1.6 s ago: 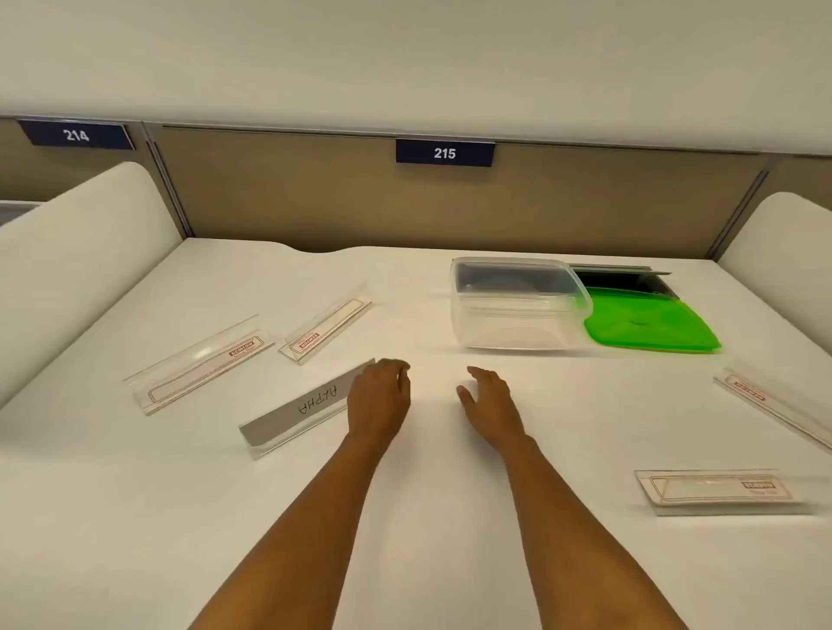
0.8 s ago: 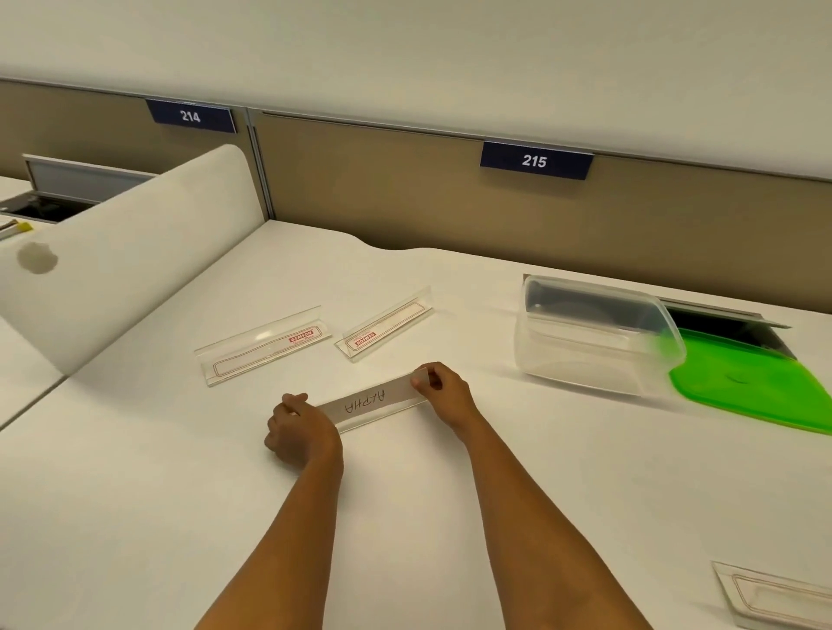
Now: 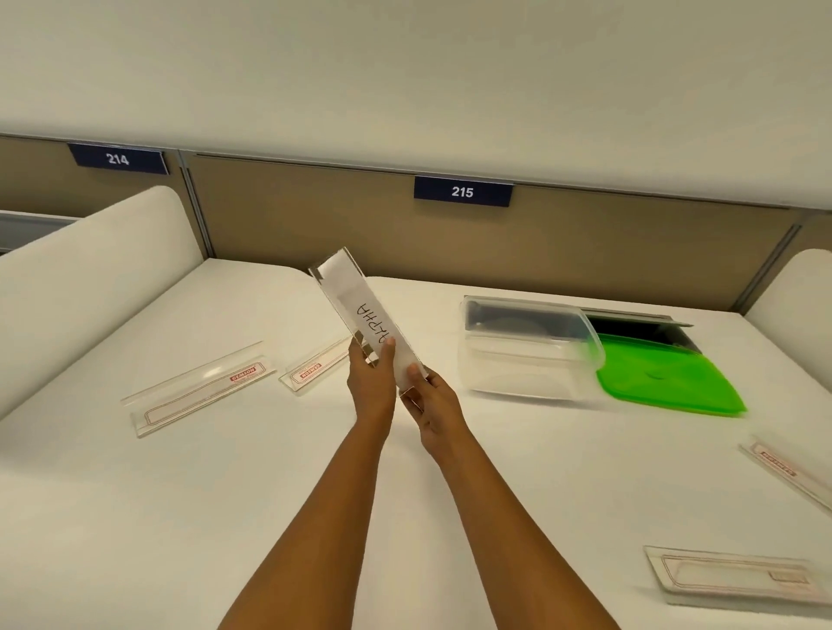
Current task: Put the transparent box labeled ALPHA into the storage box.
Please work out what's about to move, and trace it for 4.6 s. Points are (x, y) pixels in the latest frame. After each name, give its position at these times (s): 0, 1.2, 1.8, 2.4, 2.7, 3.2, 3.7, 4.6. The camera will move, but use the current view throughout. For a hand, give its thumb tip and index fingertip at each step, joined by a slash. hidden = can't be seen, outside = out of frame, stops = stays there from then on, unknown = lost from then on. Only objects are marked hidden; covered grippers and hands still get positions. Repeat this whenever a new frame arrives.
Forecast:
transparent box labeled ALPHA: (372, 325) (509, 311) (535, 307) (518, 330) (515, 339) stops
left hand: (390, 337)/(364, 329) (476, 325)/(484, 285) (503, 314)/(513, 290) (492, 330)/(500, 311) (492, 341)/(499, 321) (490, 342)/(499, 324) (489, 332)/(492, 320) (378, 292)/(377, 285)
right hand: (409, 365)/(405, 365) (532, 326)/(524, 295) (557, 318)/(552, 294) (539, 340)/(532, 322) (534, 348)/(530, 328) (534, 350)/(528, 331) (541, 345)/(531, 328) (449, 304)/(446, 297)

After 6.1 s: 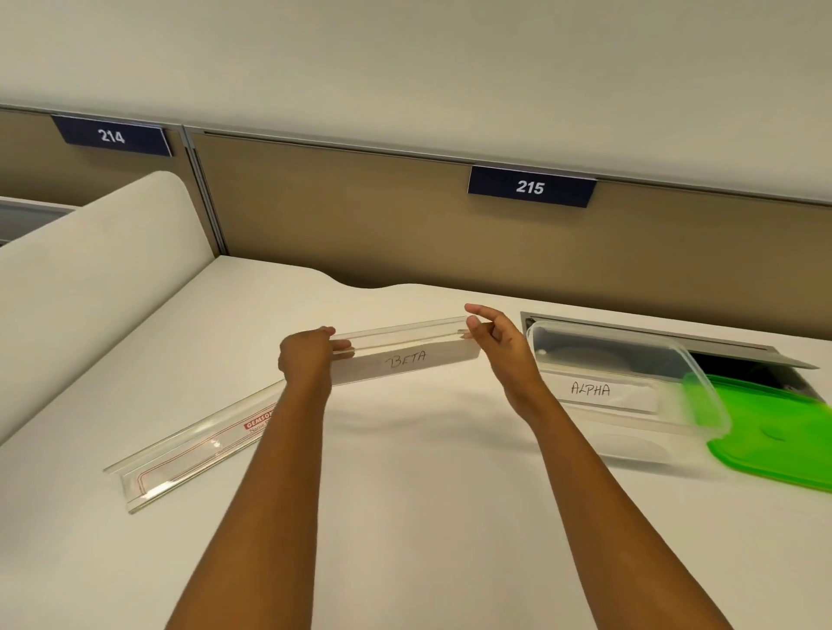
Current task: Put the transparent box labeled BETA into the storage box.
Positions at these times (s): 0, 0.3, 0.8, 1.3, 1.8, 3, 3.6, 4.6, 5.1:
transparent box labeled BETA: (404, 352) (447, 340) (514, 346) (590, 347) (641, 354) (608, 413) (606, 425) stops
left hand: (325, 330)/(335, 330) (366, 307)/(378, 315) (451, 334)/(436, 313) (519, 332)/(515, 313) (571, 332)/(577, 319) (562, 391)/(560, 366) (552, 384)/(553, 368) (564, 356)/(548, 355) (325, 367)/(330, 357)
right hand: (468, 320)/(462, 306) (519, 325)/(518, 305) (594, 337)/(606, 320) (684, 352)/(683, 324) (729, 368)/(733, 352) (687, 415)/(670, 397) (675, 409)/(655, 399) (635, 364)/(620, 356) (438, 368)/(431, 360)

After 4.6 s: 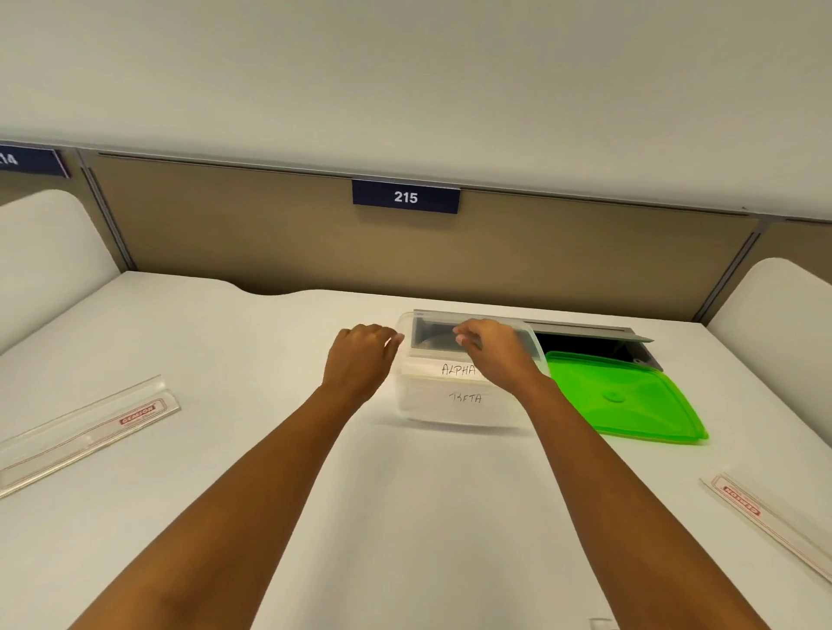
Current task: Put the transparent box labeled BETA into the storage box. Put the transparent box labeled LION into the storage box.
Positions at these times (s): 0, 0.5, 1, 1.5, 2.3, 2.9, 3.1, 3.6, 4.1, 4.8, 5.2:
transparent box labeled LION: (78, 438) (78, 438) (78, 438) (107, 438) (125, 360) (216, 340) (232, 329) (315, 324) (350, 350) (421, 331) (457, 325)
left hand: (396, 333)/(393, 336) (167, 352)/(183, 346) outside outside (12, 376)/(2, 356) (164, 372)/(162, 377) (204, 366)/(209, 372) (281, 371)/(284, 371) (265, 309)/(269, 300) (343, 309)/(333, 301) (390, 303)/(384, 291)
right hand: (462, 337)/(456, 333) (276, 348)/(277, 343) (167, 365)/(180, 370) (155, 357)/(153, 377) (177, 345)/(182, 322) (262, 314)/(302, 301) (224, 334)/(265, 323) (332, 339)/(322, 331) (385, 338)/(373, 330) (493, 331)/(499, 317) (527, 326)/(528, 305)

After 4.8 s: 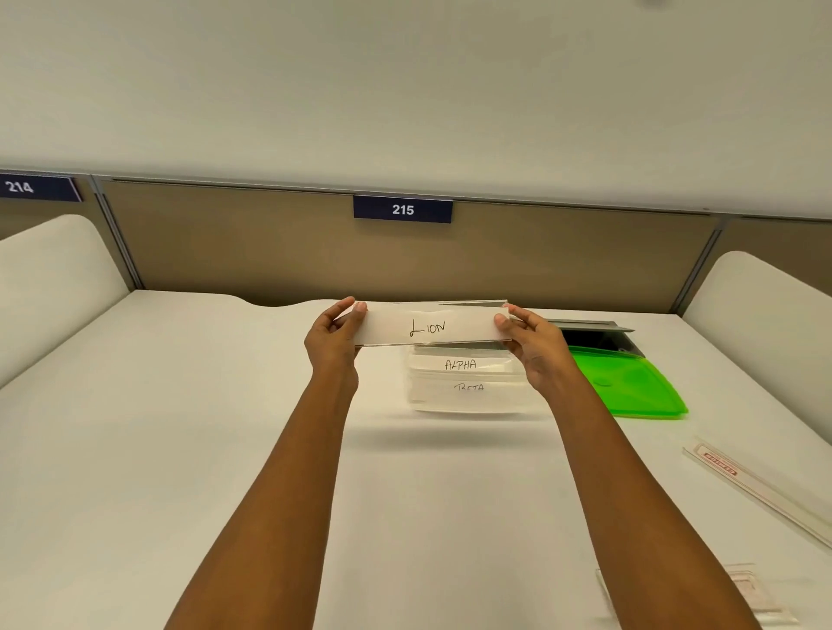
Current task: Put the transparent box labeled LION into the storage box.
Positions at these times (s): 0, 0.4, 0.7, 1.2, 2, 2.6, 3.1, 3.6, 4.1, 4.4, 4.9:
transparent box labeled LION: (432, 325) (464, 319) (478, 316) (472, 319) (464, 352) (462, 362) stops
left hand: (365, 305)/(354, 300) (404, 300)/(397, 290) (417, 305)/(416, 290) (417, 306)/(416, 294) (419, 326)/(415, 319) (420, 337)/(416, 326) (420, 329)/(419, 324) (425, 329)/(424, 328) (428, 332)/(420, 333) (428, 353)/(416, 360) (489, 389)/(480, 380)
right hand: (496, 321)/(499, 309) (524, 316)/(524, 299) (536, 317)/(536, 301) (525, 313)/(524, 300) (510, 346)/(511, 335) (512, 339)/(509, 330) (515, 339)/(509, 333) (514, 338)/(506, 332) (520, 342)/(520, 342) (527, 374)/(523, 365) (590, 412)/(587, 398)

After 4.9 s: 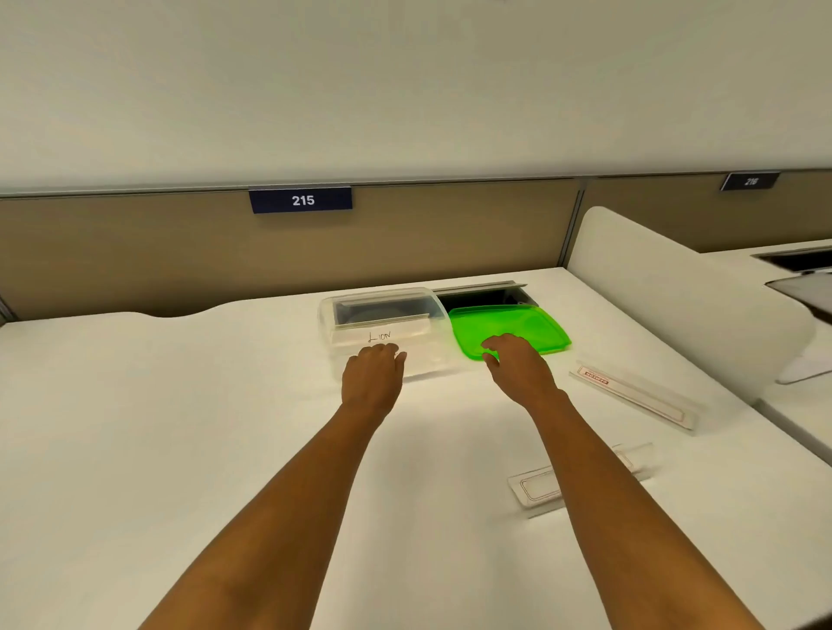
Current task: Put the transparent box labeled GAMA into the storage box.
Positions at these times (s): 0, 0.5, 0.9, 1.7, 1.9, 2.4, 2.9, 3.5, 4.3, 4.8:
transparent box labeled GAMA: (636, 394) (636, 394) (636, 394) (610, 336) (570, 316) (497, 310) (440, 310) (392, 301) (390, 337) (391, 355)
left hand: (401, 349)/(394, 344) (536, 351)/(530, 353) (577, 359)/(566, 360) (567, 312)/(562, 318) (519, 299)/(514, 307) (440, 290)/(429, 304) (380, 302)/(376, 299) (328, 304)/(325, 292) (334, 329)/(330, 323) (336, 335)/(333, 334)
right hand: (488, 353)/(486, 342) (613, 362)/(612, 350) (640, 382)/(641, 373) (626, 325)/(616, 321) (628, 291)/(616, 287) (546, 298)/(542, 284) (489, 301)/(488, 284) (436, 291)/(437, 278) (432, 328)/(432, 318) (435, 329)/(430, 329)

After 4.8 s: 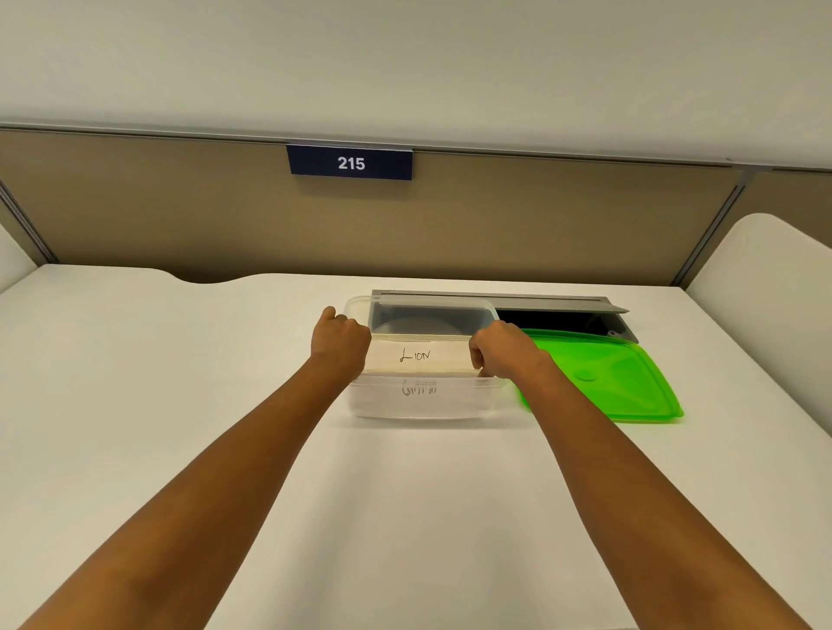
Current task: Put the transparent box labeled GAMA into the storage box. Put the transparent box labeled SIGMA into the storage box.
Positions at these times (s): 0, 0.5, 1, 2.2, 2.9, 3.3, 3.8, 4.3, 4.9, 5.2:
transparent box labeled SIGMA: (609, 626) (609, 626) (609, 626) (609, 626) (622, 585) (551, 443) (500, 374) (447, 337) (429, 308) (428, 320)
left hand: (354, 351)/(352, 347) (359, 350)/(357, 347) (384, 348)/(357, 353) (533, 573)/(533, 561) outside (527, 446)/(518, 446) (443, 390)/(422, 354) (368, 343)/(365, 320) (354, 292)/(351, 279) (360, 297)/(358, 283)
right hand: (485, 364)/(478, 361) (481, 364)/(473, 360) (481, 340)/(483, 343) (743, 563)/(714, 538) (773, 575)/(764, 623) (713, 498)/(715, 460) (623, 395)/(619, 372) (543, 352)/(542, 327) (502, 306)/(504, 292) (491, 315)/(494, 303)

